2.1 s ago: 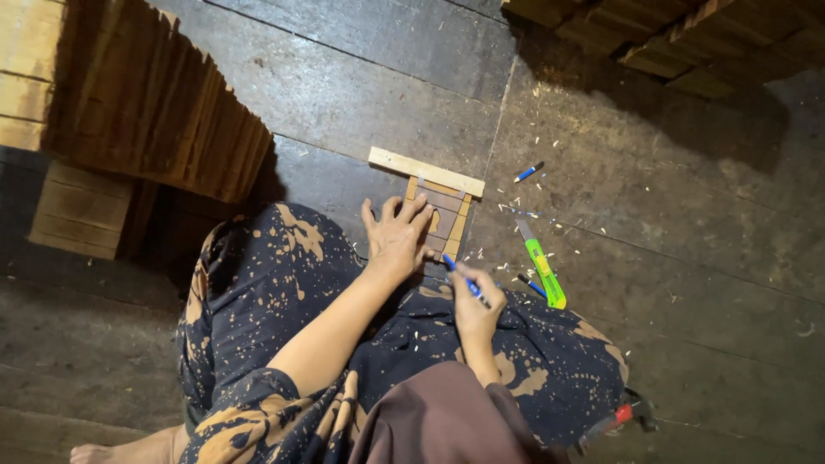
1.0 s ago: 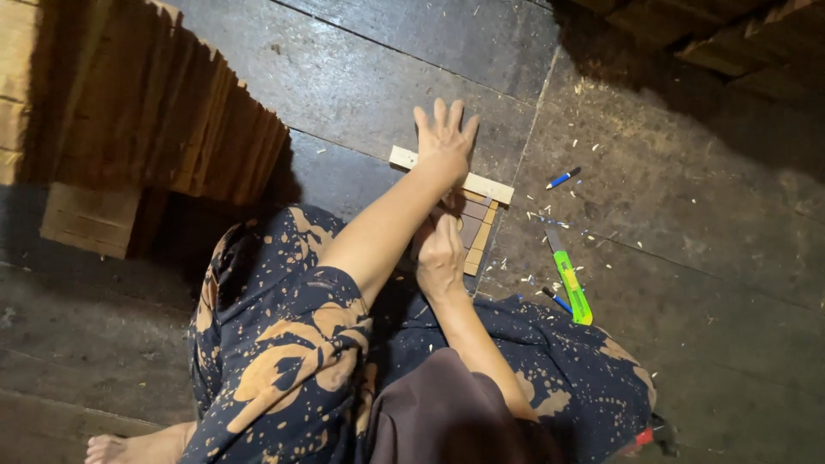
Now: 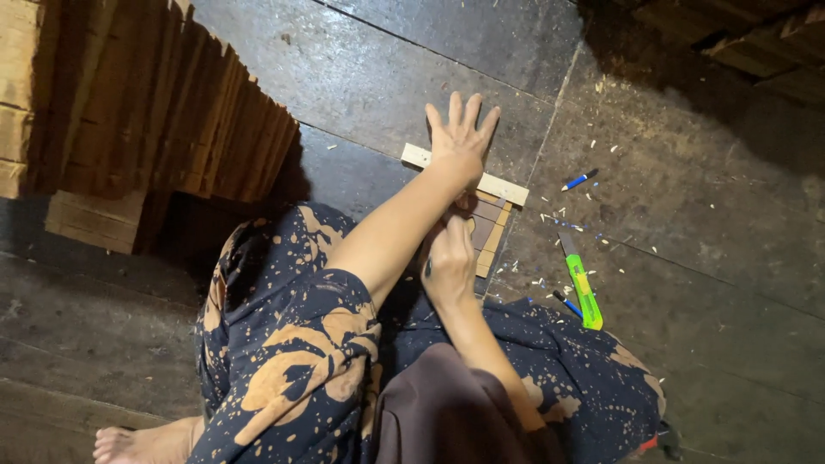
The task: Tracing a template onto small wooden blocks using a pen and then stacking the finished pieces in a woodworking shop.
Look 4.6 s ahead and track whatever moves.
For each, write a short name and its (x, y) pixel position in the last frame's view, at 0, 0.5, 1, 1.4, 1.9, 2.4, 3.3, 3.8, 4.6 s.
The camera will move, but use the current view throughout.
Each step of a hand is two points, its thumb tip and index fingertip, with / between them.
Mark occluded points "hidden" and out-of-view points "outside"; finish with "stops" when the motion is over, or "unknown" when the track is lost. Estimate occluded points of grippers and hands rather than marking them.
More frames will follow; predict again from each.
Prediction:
blue pencil: (428, 267) (434, 309) (513, 227) (493, 209) (508, 189) (518, 185) (484, 257) (490, 259) (493, 239)
brown cut-out template: (482, 228) (468, 231) (469, 228) stops
left hand: (464, 180)/(494, 112) (461, 180)/(493, 117) (440, 235)/(462, 212) (437, 231)/(458, 209) (442, 231)/(458, 209) (442, 241)/(460, 209) stops
right hand: (440, 238)/(434, 232) (424, 303)/(417, 298) (498, 217)/(506, 214) (477, 200)/(483, 195) (493, 189)/(495, 178) (507, 186)/(501, 179) (475, 245)/(474, 245) (474, 247)/(475, 247) (477, 239)/(480, 236)

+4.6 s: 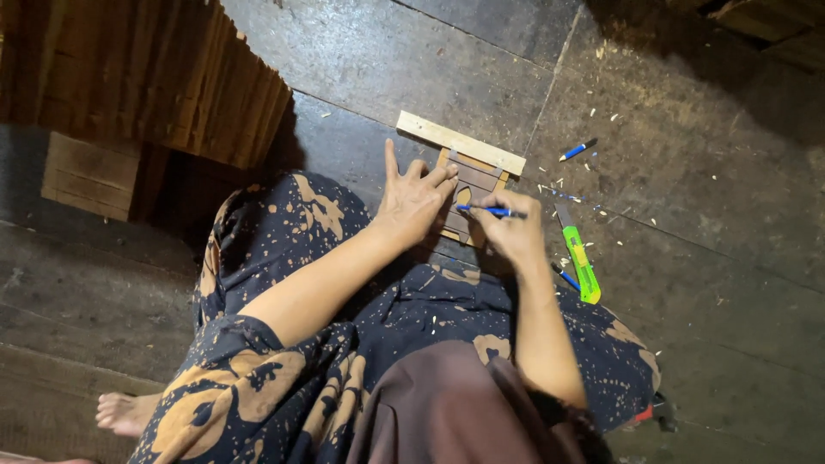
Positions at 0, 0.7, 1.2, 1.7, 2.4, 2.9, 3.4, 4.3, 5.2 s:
blue pencil: (490, 211) (460, 222) (466, 207) (470, 207) (484, 183) (493, 167) (492, 181) (440, 290) (451, 248)
brown cut-out template: (467, 197) (471, 193) (471, 192) (472, 194) (474, 173) (462, 198) stops
light grooved wooden block: (465, 198) (471, 196) (469, 196) (470, 198) (475, 177) (462, 198) stops
left hand: (437, 219)/(454, 179) (438, 213)/(454, 181) (445, 208)/(454, 180) (442, 201)/(454, 183) (431, 210)/(449, 187) (437, 220)/(453, 181) (438, 221)/(452, 180) (436, 219)/(450, 183) (440, 210)/(444, 167)
right hand: (474, 212)/(477, 208) (457, 226)/(456, 214) (452, 216)/(451, 214) (449, 217)/(445, 222) (460, 206)/(463, 207) (478, 181)/(473, 187) (474, 185)/(472, 187) (424, 267)/(417, 262) (463, 250)/(460, 211)

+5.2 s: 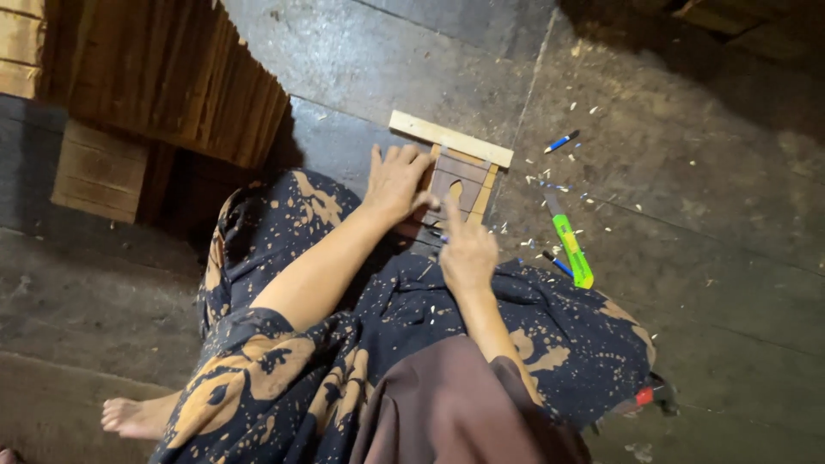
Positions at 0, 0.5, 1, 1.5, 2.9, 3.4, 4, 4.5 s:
blue pencil: (443, 237) (528, 232) (542, 232) (531, 230) (521, 226) (520, 224) (577, 154) (582, 111)
brown cut-out template: (455, 191) (529, 216) (528, 216) (526, 210) (536, 216) (537, 215) (508, 234) (508, 234)
light grooved wooden block: (456, 191) (462, 190) (416, 220) (97, 169) (104, 169) (103, 161) (121, 188) (121, 188)
left hand: (431, 203)/(432, 161) (484, 223)/(452, 161) (405, 290)/(405, 179) (132, 220)/(33, 126) (133, 220)/(58, 132) (135, 206)/(46, 119) (372, 191)/(344, 131) outside
right hand: (455, 239)/(449, 201) (521, 235)/(526, 229) (530, 228)/(528, 219) (521, 230)/(516, 222) (514, 230)/(513, 217) (513, 230)/(513, 217) (574, 158)/(581, 147) (597, 112)/(602, 97)

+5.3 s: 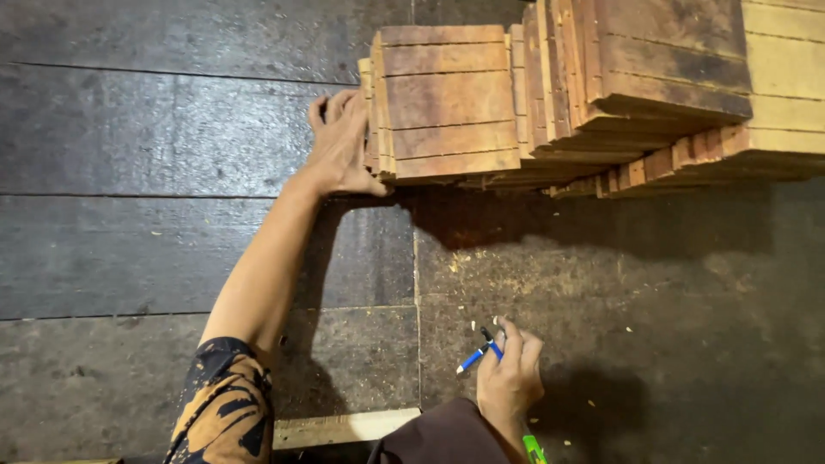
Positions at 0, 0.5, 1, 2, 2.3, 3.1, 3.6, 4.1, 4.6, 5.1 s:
blue pencil: (494, 344) (494, 344) (496, 344) hidden hidden hidden (556, 243) (526, 207) (529, 241) (544, 287)
short stack of wooden blocks: (441, 106) (434, 149) (420, 226) (439, 300) (467, 353) (509, 435) (499, 431) stops
tall stack of wooden blocks: (625, 84) (625, 84) (625, 84) (625, 84) (625, 84) (625, 84) (625, 84) (591, 108) (595, 128) (605, 225)
left hand: (393, 195)/(376, 84) (383, 228)/(361, 122) (360, 265)/(357, 196) (368, 333)/(378, 306) (401, 381)/(405, 342) (429, 438)/(426, 386) (411, 193)/(399, 169) (469, 76)/(459, 69) (474, 122)/(471, 125) (486, 228)/(473, 210)
right hand: (504, 336)/(501, 321) (506, 335)/(502, 321) (506, 338)/(503, 325) (462, 318)/(466, 304) (475, 352)/(475, 335) (497, 402)/(484, 380) (538, 248)/(534, 234) (511, 203)/(495, 235) (513, 241)/(515, 227) (519, 289)/(520, 299)

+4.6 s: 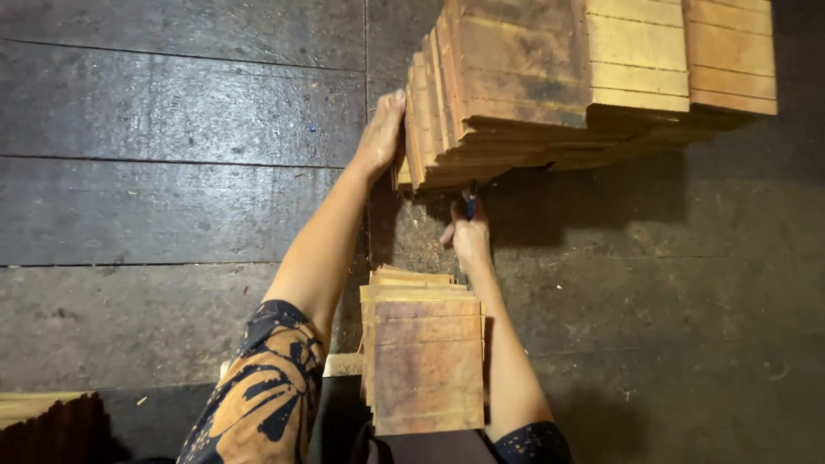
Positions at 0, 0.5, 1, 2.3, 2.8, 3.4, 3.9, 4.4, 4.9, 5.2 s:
blue pencil: (470, 205) (490, 252) hidden hidden hidden hidden hidden hidden hidden hidden
tall stack of wooden blocks: (490, 88) (511, 176) (536, 195) (549, 190) (545, 185) (561, 186) (569, 184) (565, 245) (557, 292) (550, 312)
left hand: (403, 87)/(409, 96) (415, 177)/(412, 170) (433, 194)/(436, 187) (432, 165)/(420, 182) (441, 170)/(441, 180) (465, 163)/(462, 178) (472, 164)/(467, 179) (471, 208)/(456, 219) (472, 228)/(464, 230) (466, 234)/(458, 240)
right hand: (455, 203)/(460, 194) (468, 254)/(470, 264) (471, 267)/(483, 259) (522, 252)/(514, 228) (519, 248)/(504, 253) (530, 273)/(514, 273) (543, 339)/(527, 335) (558, 384)/(542, 375) (562, 342)/(547, 331) (563, 327)/(550, 316)

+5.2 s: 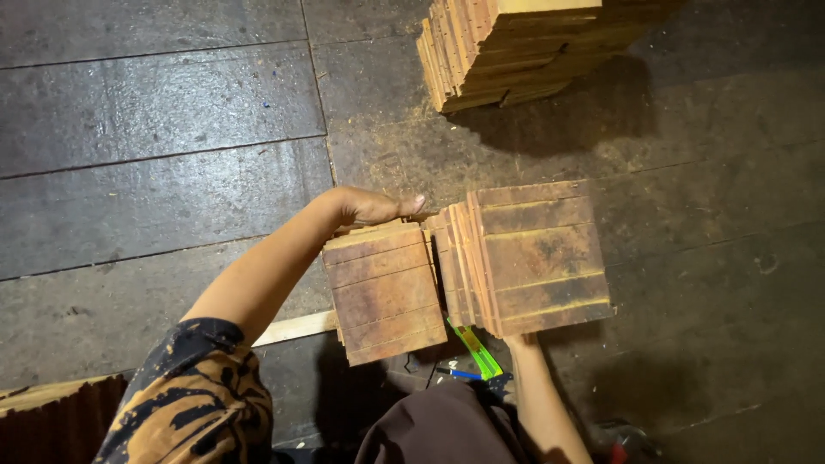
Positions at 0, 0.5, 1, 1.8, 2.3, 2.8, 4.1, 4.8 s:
blue pencil: hidden (555, 331) (382, 397) outside (343, 440) (398, 403) (332, 431) (338, 427)
brown cut-out template: hidden hidden (401, 394) (401, 394) (401, 394) (400, 393) (313, 401) (317, 389)
reddish grooved wooden block: hidden (379, 312) (379, 312) (309, 434) (324, 388) (320, 398) (328, 381) (329, 378)
left hand: (423, 198)/(423, 205) (238, 310)/(262, 282) outside outside/(279, 445) (313, 455)/(272, 412) outside/(288, 418) (298, 418)/(284, 383) (312, 448)/(291, 398)
right hand: (550, 274)/(536, 266) (571, 321)/(557, 298) (328, 417)/(395, 361) outside (336, 451)/(348, 423) (376, 412)/(392, 404) (317, 440)/(333, 416) (334, 431)/(337, 407)

